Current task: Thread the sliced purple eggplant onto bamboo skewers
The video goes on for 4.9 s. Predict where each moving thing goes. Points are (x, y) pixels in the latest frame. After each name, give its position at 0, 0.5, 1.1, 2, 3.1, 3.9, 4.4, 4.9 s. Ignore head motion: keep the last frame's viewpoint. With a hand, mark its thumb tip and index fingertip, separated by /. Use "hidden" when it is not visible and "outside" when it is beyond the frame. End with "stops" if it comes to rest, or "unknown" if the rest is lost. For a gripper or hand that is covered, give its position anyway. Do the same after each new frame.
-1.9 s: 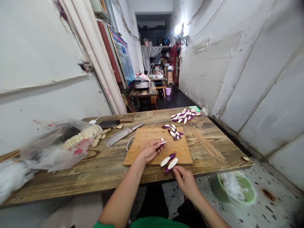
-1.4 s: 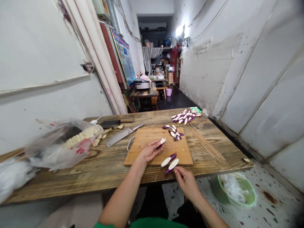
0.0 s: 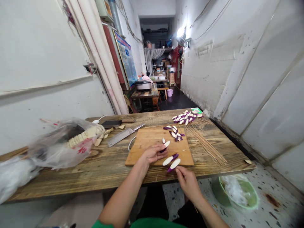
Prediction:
bamboo skewer with eggplant slices: (173, 162) (173, 161) (174, 151) (173, 153) (184, 151) (184, 150) (175, 155) (173, 156)
purple eggplant slice: (165, 146) (166, 144) (169, 139) (168, 143) (183, 142) (183, 142) (173, 146) (171, 147)
purple eggplant slice: hidden hidden hidden hidden hidden (173, 138) (166, 137) (167, 141)
left hand: (165, 146)/(165, 146) (166, 145)/(166, 145) (171, 150)/(173, 147) (175, 152)/(174, 152) (173, 134)/(177, 134) (173, 140)/(173, 138) (168, 138)/(167, 138) (165, 139)/(166, 140)
right hand: (177, 169)/(172, 169) (176, 166)/(173, 170) (176, 157)/(173, 158) (175, 158)/(171, 157) (189, 161)/(185, 162) (189, 160)/(185, 162) (182, 166)/(177, 169) (179, 166)/(175, 169)

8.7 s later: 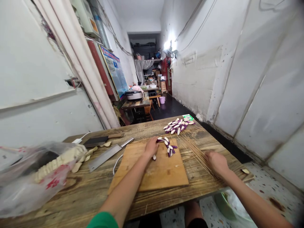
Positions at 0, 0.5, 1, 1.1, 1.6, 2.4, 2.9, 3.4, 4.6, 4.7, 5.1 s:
thin bamboo skewer: (205, 162) (206, 167) (168, 188) (168, 188) (168, 187) (170, 187) (176, 180) (183, 179) (170, 185) stops
purple eggplant slice: (159, 139) (159, 148) (154, 161) (155, 162) (155, 163) (162, 168) (172, 171) (180, 171) (166, 183) stops
purple eggplant slice: hidden hidden hidden hidden hidden hidden hidden (168, 151) (156, 159) stops
left hand: (158, 144)/(161, 138) (159, 147)/(161, 147) (154, 162)/(155, 160) (154, 162)/(155, 160) (154, 164)/(155, 162) (161, 167)/(162, 166) (170, 165)/(172, 168) (171, 153)/(170, 154) (156, 158)/(156, 156) stops
right hand: (206, 155)/(208, 161) (209, 175)/(204, 169) (177, 203)/(170, 193) (177, 202)/(170, 192) (176, 202)/(170, 192) (173, 193)/(167, 185) (178, 184)/(173, 176) (184, 183)/(180, 175) (174, 195)/(168, 186) stops

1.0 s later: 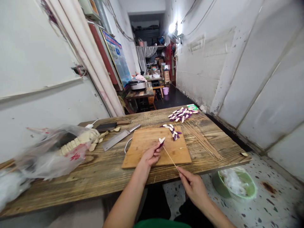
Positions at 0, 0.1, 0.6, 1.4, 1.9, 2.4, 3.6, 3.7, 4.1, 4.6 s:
thin bamboo skewer: (174, 163) (174, 163) (174, 163) (176, 163) (181, 158) (186, 158) (175, 162) (175, 161) (176, 162) (177, 163)
purple eggplant slice: (161, 142) (162, 143) (162, 143) (168, 147) (178, 150) (185, 151) (173, 158) (173, 158) (174, 159) (176, 160)
purple eggplant slice: hidden hidden hidden hidden hidden (173, 136) (163, 141) (163, 140) (164, 141) (166, 144)
left hand: (161, 144)/(161, 142) (161, 144)/(162, 142) (161, 145)/(162, 143) (167, 147)/(168, 147) (176, 146)/(177, 149) (176, 137)/(175, 138) (162, 140)/(163, 139) (163, 140)/(163, 139) (164, 141)/(163, 140) (166, 144)/(166, 143)
right hand: (181, 175)/(175, 167) (181, 174)/(175, 167) (181, 174)/(175, 167) (179, 167)/(173, 161) (182, 161)/(178, 155) (188, 161)/(184, 155) (179, 169)/(174, 162) (179, 169)/(174, 162) (179, 169)/(174, 163) (181, 170)/(175, 164)

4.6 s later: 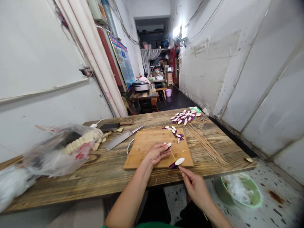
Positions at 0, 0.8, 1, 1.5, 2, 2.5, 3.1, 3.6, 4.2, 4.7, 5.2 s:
thin bamboo skewer: (179, 167) (193, 162) (195, 162) (181, 167) (178, 169) (178, 168) (179, 169) (185, 162) (192, 161) (181, 168) (178, 171)
purple eggplant slice: (178, 163) (192, 156) (193, 158) (179, 163) (176, 164) (177, 164) (178, 164) (185, 156) (190, 156) (180, 163) (176, 165)
purple eggplant slice: (168, 146) (189, 152) (190, 153) (176, 159) (173, 160) (174, 160) (174, 160) (181, 152) (187, 151) (176, 158) (173, 161)
purple eggplant slice: hidden (178, 136) (176, 138) (171, 143) (167, 145) (167, 144) (170, 147) (180, 148) (186, 148) (175, 154) (171, 157)
purple eggplant slice: hidden hidden hidden (166, 128) (166, 128) (166, 128) (166, 128) (166, 128) (172, 128) (169, 142) (163, 145)
left hand: (169, 146)/(168, 145) (178, 135)/(180, 135) unknown
right hand: (183, 174)/(177, 167) (195, 167)/(191, 161) (196, 168)/(192, 162) (185, 175)/(180, 167) (182, 176)/(176, 168) (182, 176)/(177, 168) (182, 176)/(177, 168) (187, 168)/(183, 162) (194, 167)/(189, 161) (185, 175)/(180, 168) (182, 178)/(177, 171)

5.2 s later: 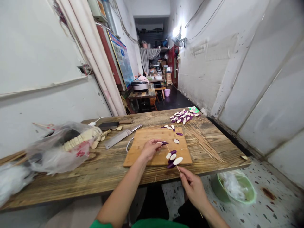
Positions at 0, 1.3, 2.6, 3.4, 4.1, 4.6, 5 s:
thin bamboo skewer: (178, 167) (178, 168) (180, 166) (190, 120) (188, 124) stops
purple eggplant slice: (176, 162) (176, 164) (178, 161) (184, 120) stops
purple eggplant slice: (163, 143) (165, 143) (173, 148) hidden hidden hidden hidden
left hand: (163, 143)/(162, 141) (165, 144)/(166, 143) (172, 148)/(171, 148) (159, 150)/(159, 148) (158, 149)/(159, 148) (164, 134)/(166, 130) (170, 130)/(173, 128)
right hand: (181, 174)/(176, 167) (181, 175)/(176, 168) (183, 172)/(178, 165) (192, 122)/(193, 124) (201, 129)/(203, 133) (207, 141)/(209, 146) (208, 142)/(207, 146)

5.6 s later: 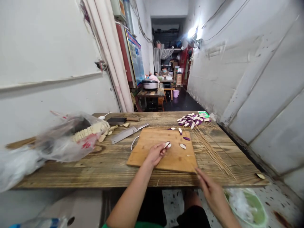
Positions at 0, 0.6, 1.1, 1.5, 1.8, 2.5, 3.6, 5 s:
thin bamboo skewer: (194, 167) (182, 170) (182, 171) (182, 171) (183, 171) (195, 167) (185, 174) (186, 175)
purple eggplant slice: (167, 145) (164, 145) (165, 145) (166, 145) (168, 146) (193, 163) (183, 171) (184, 173)
purple eggplant slice: (183, 146) (183, 146) (183, 146) (183, 146) (183, 146) (183, 146) (166, 143) (164, 143)
left hand: (167, 145)/(169, 145) (165, 143)/(166, 145) (166, 144)/(166, 146) (167, 144)/(167, 147) (169, 146)/(169, 148) (178, 148)/(181, 147) (167, 142)/(167, 141) (167, 144)/(167, 141)
right hand: (202, 178)/(197, 170) (188, 182)/(183, 174) (190, 183)/(184, 175) (190, 183)/(183, 175) (190, 182)/(184, 174) (196, 171)/(193, 167) (188, 178)/(183, 173) (190, 180)/(184, 175)

